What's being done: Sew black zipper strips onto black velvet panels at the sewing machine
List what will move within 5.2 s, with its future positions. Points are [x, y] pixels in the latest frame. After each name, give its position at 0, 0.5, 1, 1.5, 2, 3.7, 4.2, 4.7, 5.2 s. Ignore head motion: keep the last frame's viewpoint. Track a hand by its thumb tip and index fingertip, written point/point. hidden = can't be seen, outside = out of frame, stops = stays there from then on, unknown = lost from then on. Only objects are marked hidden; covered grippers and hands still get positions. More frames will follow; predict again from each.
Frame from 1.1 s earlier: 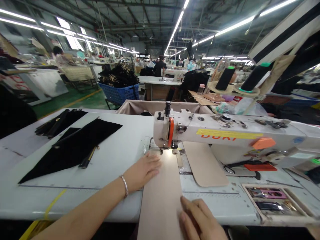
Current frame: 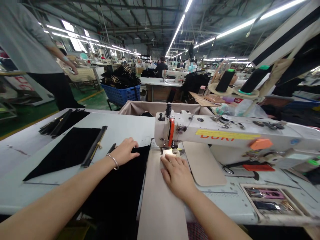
beige panel with black stripe: [162, 203] [162, 200] [174, 200] [174, 203] [174, 202] [172, 182] stops
black velvet panel with zipper: [120, 189] [113, 189] [141, 196] [144, 196] [143, 196] [143, 172] [143, 177] [144, 177] [142, 171]
left hand: [140, 153]/[139, 149] [132, 145]/[133, 148] [159, 154]/[158, 155] [159, 160]/[162, 158] [159, 162]/[163, 158] [158, 177]/[167, 168] unknown
right hand: [164, 169]/[162, 158] [165, 168]/[162, 158] [164, 167]/[163, 156] [161, 171]/[162, 158] [162, 169]/[163, 157] [166, 217]/[163, 206] [165, 219]/[163, 205] [165, 221]/[164, 205] [170, 214]/[166, 203]

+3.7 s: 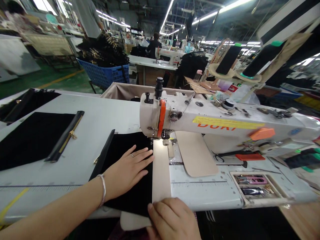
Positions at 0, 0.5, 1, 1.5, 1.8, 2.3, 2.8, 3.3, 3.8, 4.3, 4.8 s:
beige panel with black stripe: [161, 177] [160, 176] [161, 176] [161, 174] [161, 171] [161, 162] [160, 155] [159, 149] [158, 145] [156, 142] [157, 142]
black velvet panel with zipper: [125, 168] [126, 173] [126, 173] [125, 166] [126, 164] [128, 154] [129, 148] [130, 138] [130, 130] [129, 121] [129, 121]
right hand: [151, 220]/[148, 207] [151, 220]/[149, 205] [150, 223]/[150, 205] [156, 214]/[152, 202] [155, 212]/[152, 202] [158, 197]/[152, 188] [158, 187]/[151, 178] [156, 176]/[150, 167] [155, 166]/[152, 157] [154, 158]/[152, 147] [154, 157]/[152, 146]

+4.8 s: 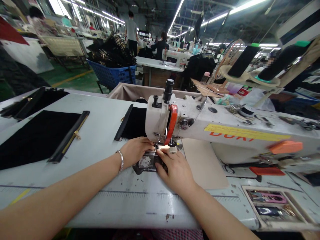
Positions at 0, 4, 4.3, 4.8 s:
beige panel with black stripe: [205, 164] [150, 199] [151, 203] [152, 208]
black velvet panel with zipper: [41, 137] [1, 142] [58, 129] [92, 182]
left hand: [147, 147]/[154, 149] [83, 140]/[81, 138] [59, 140]/[71, 136] [122, 139]/[118, 134]
right hand: [159, 164]/[157, 151] [158, 179]/[153, 164] [159, 180]/[153, 165] [157, 170]/[153, 156]

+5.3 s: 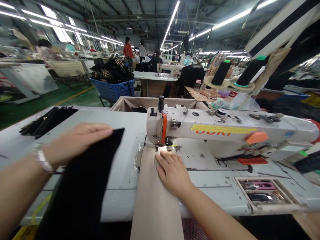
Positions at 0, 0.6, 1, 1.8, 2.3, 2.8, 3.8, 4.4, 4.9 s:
beige panel with black stripe: [156, 199] [168, 199] [169, 200] [169, 202] [169, 195] [168, 188] [165, 164] [165, 156] [164, 152]
black velvet panel with zipper: [82, 187] [133, 198] [134, 199] [135, 194] [132, 193] [132, 187] [136, 154] [137, 142] [137, 135]
left hand: [112, 133]/[114, 136] [152, 150]/[154, 151] [152, 150]/[154, 150] [150, 182]/[159, 170] outside/[156, 238] [151, 206]/[164, 187] [145, 185]/[156, 188] [147, 167]/[156, 169] [149, 158]/[155, 159]
right hand: [160, 167]/[157, 155] [157, 168]/[158, 154] [156, 168]/[158, 154] [160, 184]/[158, 171] [169, 239]/[160, 234] unknown

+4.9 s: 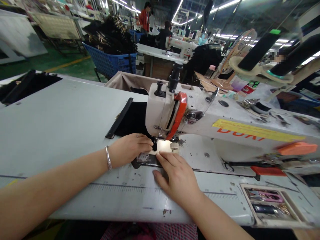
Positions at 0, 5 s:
right hand: [157, 172]/[156, 156] outside

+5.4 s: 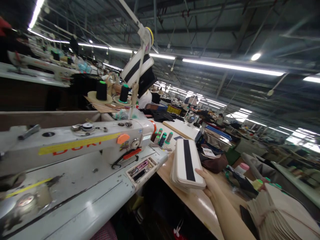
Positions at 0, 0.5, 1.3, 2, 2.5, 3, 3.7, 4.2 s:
stack of beige striped panels: [187, 167] [96, 229] [82, 177] [81, 181] [89, 176] stops
beige panel with black stripe: hidden hidden hidden [85, 170] [86, 161] outside outside outside
right hand: [197, 170]/[196, 166] [129, 232]/[122, 223] [82, 200]/[82, 176] [96, 185]/[76, 172] [108, 173]/[97, 166] unknown

